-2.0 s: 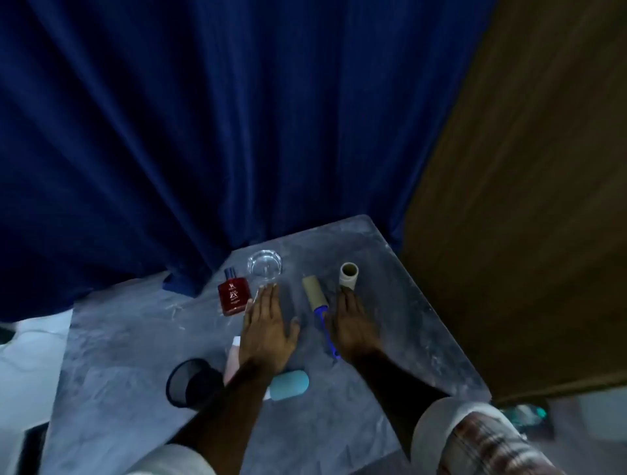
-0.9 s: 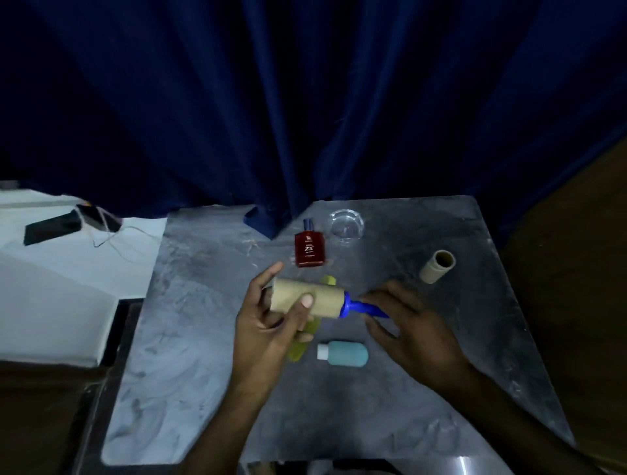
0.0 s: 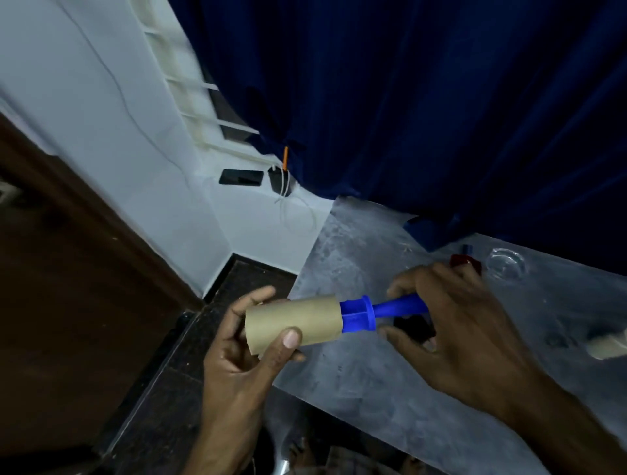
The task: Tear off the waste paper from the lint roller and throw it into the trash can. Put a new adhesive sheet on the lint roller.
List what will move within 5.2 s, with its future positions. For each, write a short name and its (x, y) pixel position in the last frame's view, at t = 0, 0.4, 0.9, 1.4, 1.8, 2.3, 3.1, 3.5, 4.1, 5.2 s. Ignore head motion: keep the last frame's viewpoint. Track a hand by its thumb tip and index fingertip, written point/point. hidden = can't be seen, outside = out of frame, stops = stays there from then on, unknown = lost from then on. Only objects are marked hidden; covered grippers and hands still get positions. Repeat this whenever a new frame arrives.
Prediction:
blue lint roller: (367, 313) (297, 313) (224, 327) (183, 363) (174, 388) (199, 399) (257, 348) (325, 313) (485, 322) outside
tan paper roll: (294, 324) (209, 327) (130, 364) (107, 458) outside outside hidden hidden hidden hidden
left hand: (290, 327)/(267, 290) (205, 346)/(196, 314) (108, 380)/(106, 363) (91, 468)/(91, 473) outside outside (198, 398)/(176, 383) (249, 334)/(229, 305) (397, 286)/(389, 257) outside
right hand: (387, 324)/(397, 299) (319, 312)/(329, 310) (243, 326)/(250, 322) (198, 360)/(199, 353) (185, 384)/(185, 374) (208, 397)/(207, 384) (275, 344)/(271, 335) (346, 312)/(342, 304) (508, 325)/(504, 315) outside

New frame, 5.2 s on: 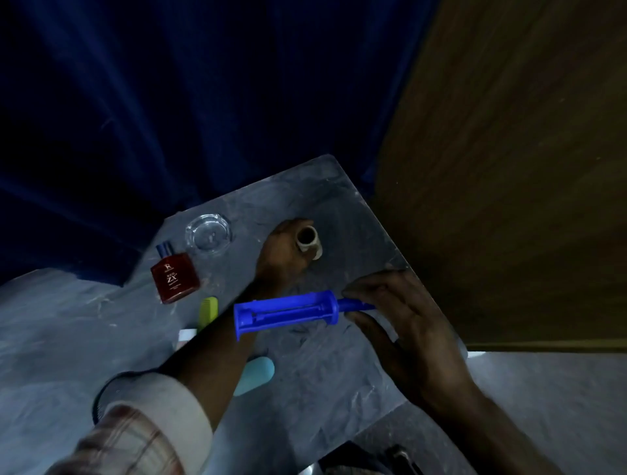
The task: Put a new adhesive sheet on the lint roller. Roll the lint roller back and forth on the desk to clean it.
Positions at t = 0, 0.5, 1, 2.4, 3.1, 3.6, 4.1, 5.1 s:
blue lint roller: (330, 307) (338, 263) (302, 256) (267, 281) (285, 269) (301, 267) (360, 247) (292, 276)
cream adhesive roll: (310, 242) (166, 278) hidden (170, 310) (259, 255) (280, 246) (348, 224) (268, 255)
left hand: (311, 249)/(307, 223) (167, 272)/(175, 261) outside/(27, 333) (179, 385)/(182, 378) (292, 308)/(242, 265) (291, 306)/(247, 265) stops
right hand: (353, 314)/(348, 295) (360, 275)/(350, 251) (328, 268)/(315, 242) (280, 287)/(269, 281) (292, 280)/(297, 273) (304, 274)/(312, 270) (356, 261)/(366, 257) (294, 283)/(302, 282)

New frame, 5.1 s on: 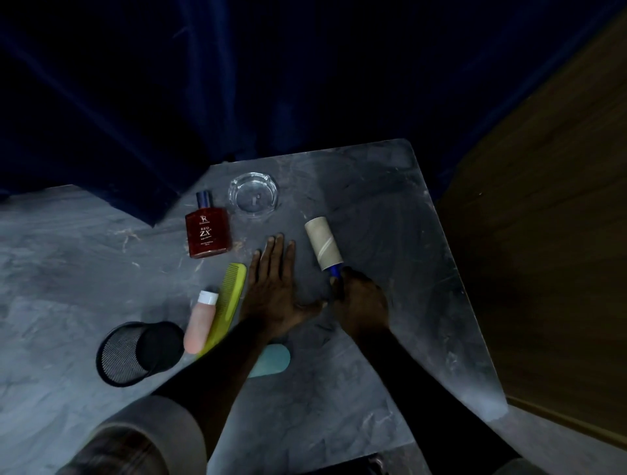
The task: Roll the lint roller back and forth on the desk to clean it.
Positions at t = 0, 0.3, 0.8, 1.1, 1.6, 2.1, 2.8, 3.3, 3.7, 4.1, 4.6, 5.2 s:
blue lint roller: (334, 268) (326, 271) (411, 256) (441, 261) (392, 256) (324, 273) (376, 256) (438, 259) (403, 258) (341, 271) (356, 266) (440, 263)
cream adhesive roll: (322, 243) (315, 246) (410, 229) (442, 234) (388, 229) (313, 247) (370, 229) (439, 234) (398, 230) (329, 247) (346, 240) (440, 236)
right hand: (336, 277)/(342, 277) (328, 279)/(333, 277) (406, 267)/(414, 265) (436, 274)/(445, 275) (392, 277)/(395, 269) (325, 283)/(331, 280) (375, 265)/(379, 265) (439, 276)/(446, 275) (401, 274)/(407, 267) (346, 280)/(351, 279) (357, 276)/(362, 276) (440, 282)/(448, 279)

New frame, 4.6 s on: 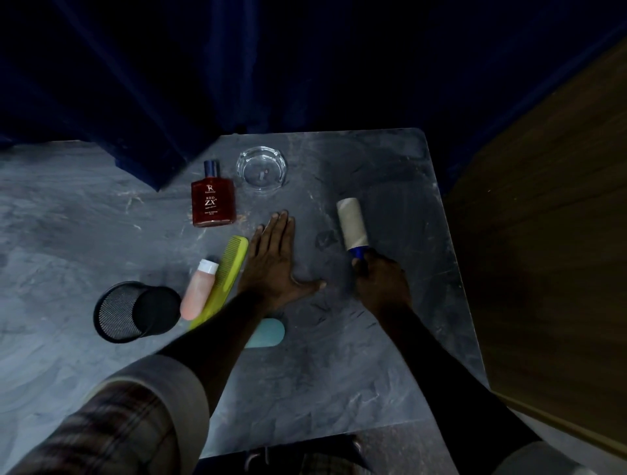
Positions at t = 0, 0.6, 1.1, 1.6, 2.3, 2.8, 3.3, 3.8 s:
blue lint roller: (359, 250) (442, 255) (355, 251) (324, 260) (434, 255) (395, 249) (329, 255) (410, 250)
cream adhesive roll: (352, 223) (445, 229) (348, 225) (313, 234) (437, 229) (394, 221) (321, 228) (410, 222)
right hand: (359, 260)/(364, 261) (440, 274)/(448, 272) (357, 260)/(362, 261) (326, 269)/(333, 265) (431, 268)/(438, 267) (394, 258)/(399, 260) (332, 266)/(336, 265) (405, 259)/(409, 258)

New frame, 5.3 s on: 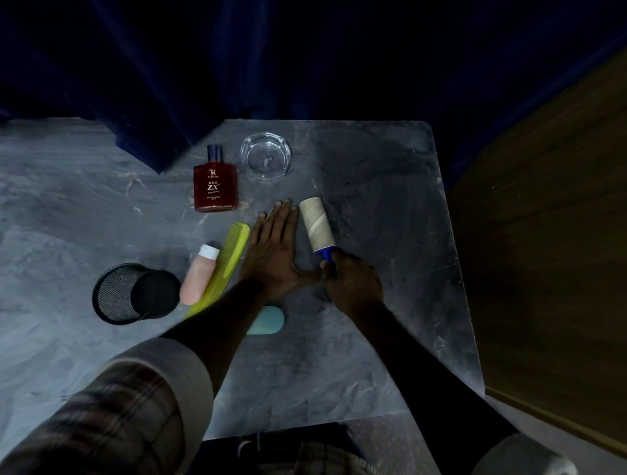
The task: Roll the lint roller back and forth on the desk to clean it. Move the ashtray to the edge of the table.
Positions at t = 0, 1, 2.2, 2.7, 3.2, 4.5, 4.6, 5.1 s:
blue lint roller: (324, 252) (439, 252) (378, 243) (444, 256) (398, 244) (339, 246) (340, 247) (329, 252)
cream adhesive roll: (316, 224) (444, 227) (377, 215) (449, 231) (398, 216) (334, 219) stops
left hand: (329, 268)/(290, 206) (328, 271)/(292, 205) (327, 270)/(291, 205) (329, 270)/(291, 205) (328, 271)/(291, 206) (319, 257)/(305, 212) (309, 274)/(299, 232) (203, 287)/(206, 273)
right hand: (325, 262)/(331, 259) (432, 262)/(439, 262) (374, 252)/(378, 255) (437, 271)/(446, 271) (393, 257)/(400, 257) (330, 254)/(350, 262) (335, 256)/(359, 265) (313, 240)/(327, 248)

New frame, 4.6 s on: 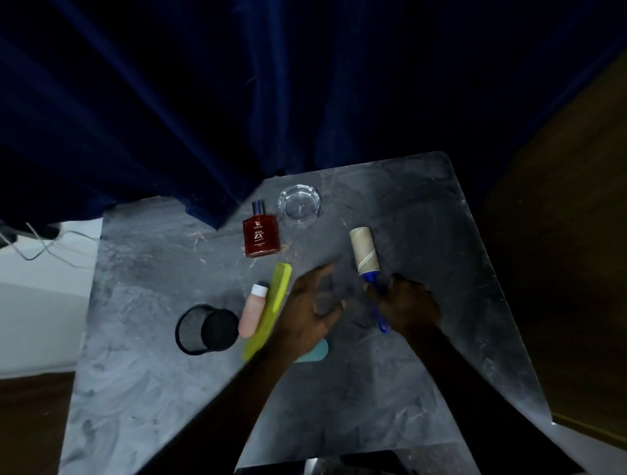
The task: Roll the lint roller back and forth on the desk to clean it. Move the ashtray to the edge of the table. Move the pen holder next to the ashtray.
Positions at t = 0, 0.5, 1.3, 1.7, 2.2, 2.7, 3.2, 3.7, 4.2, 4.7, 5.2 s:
clear glass ashtray: (299, 204) (299, 204) (305, 203) (295, 237) (111, 297) (120, 276) (120, 276) (105, 279) stops
black mesh pen holder: (207, 329) (207, 329) (207, 329) (207, 329) (207, 329) (207, 329) (207, 329) (207, 329) (202, 330) (111, 322) (103, 329)
left hand: (342, 302)/(330, 265) (254, 319)/(256, 307) (283, 193)/(285, 187) (272, 227)/(278, 221) (87, 297)/(86, 281) (102, 278)/(105, 270) (103, 276)/(107, 269) (116, 322)/(108, 300) (192, 352)/(174, 302) (114, 332)/(77, 312) (109, 337)/(70, 325)
right hand: (365, 284)/(391, 290) (343, 272)/(357, 277) (316, 203)/(327, 193) (312, 239)/(323, 240) (129, 282)/(144, 280) (140, 266)/(145, 261) (142, 266)/(149, 261) (176, 264)/(186, 264) (194, 321)/(196, 317) (112, 320)/(114, 308) (101, 323)/(101, 309)

